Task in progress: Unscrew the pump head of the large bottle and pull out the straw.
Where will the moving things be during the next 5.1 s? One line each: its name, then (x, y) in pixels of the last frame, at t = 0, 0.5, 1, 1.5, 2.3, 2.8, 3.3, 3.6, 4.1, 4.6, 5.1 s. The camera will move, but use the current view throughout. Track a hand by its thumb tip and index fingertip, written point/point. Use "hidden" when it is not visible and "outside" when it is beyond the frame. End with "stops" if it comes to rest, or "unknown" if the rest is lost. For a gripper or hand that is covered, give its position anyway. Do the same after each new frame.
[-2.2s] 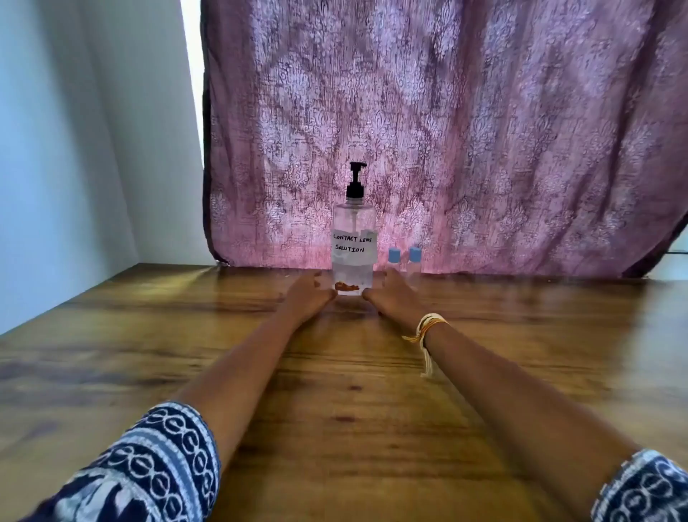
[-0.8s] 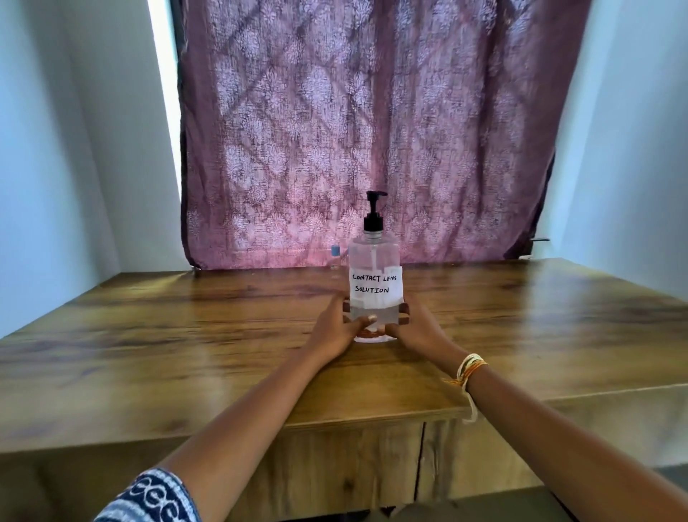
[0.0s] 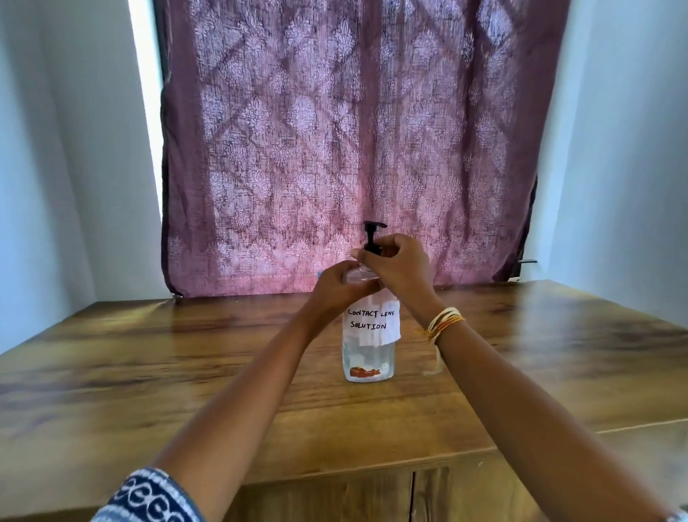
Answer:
black pump head with straw: (371, 243) (370, 243) (369, 245) (369, 242) (369, 242) (367, 244) (368, 245) (368, 245) (366, 245) (366, 244) (383, 188)
right hand: (352, 250)/(370, 248) (360, 256)/(363, 250) (358, 259)/(362, 252) (356, 262)/(363, 244) (362, 261)/(363, 240) (365, 259)/(365, 239) (367, 257)/(362, 237) (370, 255)/(365, 239) (368, 255)/(364, 243) (366, 258)/(358, 248) (382, 196)/(378, 188)

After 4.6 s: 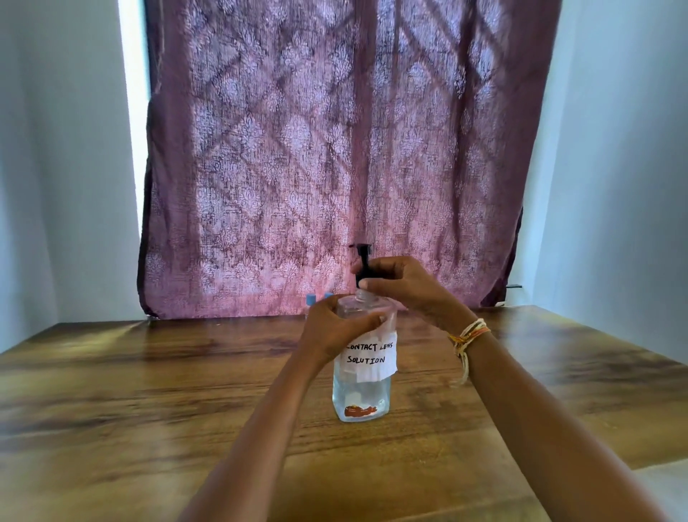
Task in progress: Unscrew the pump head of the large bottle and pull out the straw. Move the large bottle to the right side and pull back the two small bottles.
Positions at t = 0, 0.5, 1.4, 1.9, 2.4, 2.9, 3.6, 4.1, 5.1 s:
large clear labeled bottle: (364, 356) (364, 357) (364, 355) (365, 353) (370, 355) (369, 354) (370, 352) (402, 344) (419, 341)
black pump head with straw: (364, 271) (384, 214) (460, 286) (465, 356) (468, 376) stops
left hand: (382, 318)/(369, 305) (377, 320)/(360, 305) (381, 320)/(356, 302) (383, 421)/(357, 360) (377, 424)/(349, 368) (377, 423)/(349, 367) (368, 420)/(344, 364) (398, 402)/(377, 358) (294, 375)/(282, 353)
right hand: (364, 285)/(356, 274) (383, 222)/(379, 213) (449, 283)/(459, 286) (453, 365)/(483, 355) (460, 383)/(475, 378) (467, 400)/(492, 370) (375, 414)/(383, 367) (406, 402)/(414, 362) (319, 382)/(325, 370)

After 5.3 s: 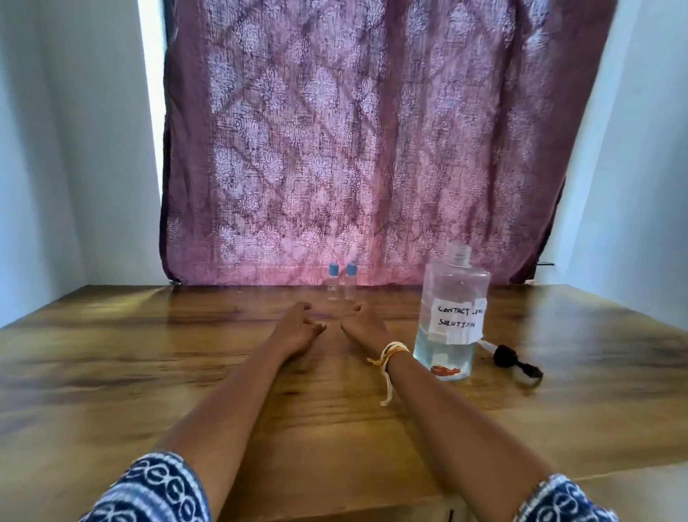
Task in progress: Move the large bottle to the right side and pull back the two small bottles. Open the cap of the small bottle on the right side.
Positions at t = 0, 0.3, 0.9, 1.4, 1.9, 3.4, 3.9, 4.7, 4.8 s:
small clear bottle with blue cap: (333, 282) (333, 282) (325, 285) (290, 326) (286, 344) stops
small clear bottle: (350, 286) (350, 286) (339, 291) (334, 333) (329, 349) (346, 352) (351, 356) (349, 361) (349, 362)
small blue bottle cap: (351, 269) (351, 269) (339, 274) (334, 311) (331, 325) (349, 322) (351, 328) stops
left hand: (324, 323)/(310, 303) (323, 299)/(310, 276) (324, 298)/(322, 285) (291, 350)/(291, 326) (296, 377)/(281, 339) (354, 349)/(338, 334) (363, 351)/(356, 344) (360, 360)/(356, 352) (361, 362)/(355, 354)
right hand: (335, 313)/(343, 309) (340, 282)/(358, 285) (337, 295)/(339, 296) (328, 346)/(329, 339) (326, 369)/(329, 343) (342, 325)/(345, 315) (337, 336)/(344, 321) (338, 343)/(337, 319) (336, 341)/(347, 309)

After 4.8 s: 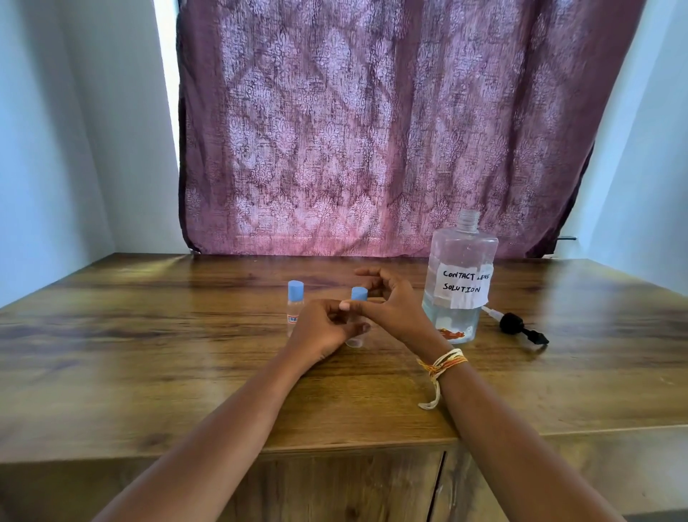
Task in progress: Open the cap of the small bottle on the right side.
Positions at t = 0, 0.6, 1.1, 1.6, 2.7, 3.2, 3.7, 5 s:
small blue bottle cap: (359, 294) (356, 293) (356, 292) (357, 293) (371, 279) (367, 292) (365, 300) (359, 304)
left hand: (368, 326)/(362, 318) (368, 326)/(362, 316) (369, 325)/(361, 316) (369, 326)/(362, 315) (367, 325)/(358, 314) (365, 331)/(355, 311) (367, 334)/(357, 311) (359, 341)/(361, 318)
right hand: (343, 305)/(354, 275) (353, 299)/(360, 270) (356, 298)/(359, 274) (356, 304)/(352, 274) (368, 284)/(374, 275) (364, 300)/(364, 287) (359, 313)/(370, 294) (462, 258)/(481, 234)

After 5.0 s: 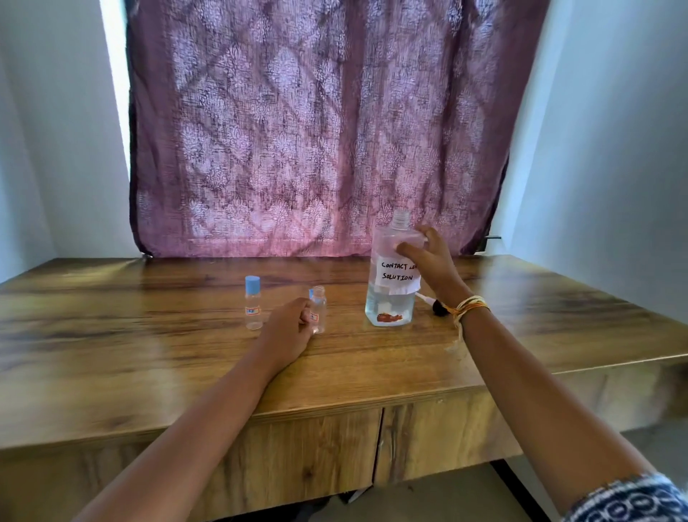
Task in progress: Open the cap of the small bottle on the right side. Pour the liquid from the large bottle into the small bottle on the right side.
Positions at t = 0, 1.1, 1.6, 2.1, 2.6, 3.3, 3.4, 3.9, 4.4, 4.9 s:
large clear labeled bottle: (394, 271) (384, 269) (386, 275) (384, 273) (370, 267) (363, 277) (364, 276) (366, 275) stops
left hand: (312, 328)/(314, 308) (317, 325)/(312, 301) (316, 323)/(312, 301) (315, 317)/(310, 297) (321, 304)/(314, 292) (315, 299)/(317, 289) stops
right hand: (397, 251)/(413, 231) (366, 259)/(371, 232) (377, 252)/(376, 240) (367, 267)/(373, 243) (348, 286)/(353, 246) (337, 294)/(341, 257) (337, 292)/(342, 256) (336, 290)/(341, 259) (337, 286)/(340, 257) (339, 283)/(339, 255)

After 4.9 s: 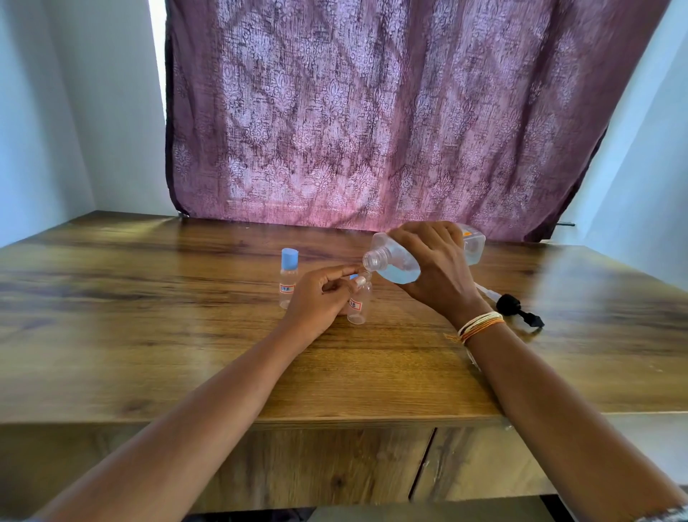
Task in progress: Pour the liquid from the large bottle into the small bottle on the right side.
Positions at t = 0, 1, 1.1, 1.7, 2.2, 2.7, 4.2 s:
right hand: (388, 266)/(392, 233) (394, 264)/(396, 229) (392, 263)/(396, 230) (392, 262)/(397, 229) (392, 262)/(396, 230) (390, 265)/(397, 231) (418, 231)/(429, 208)

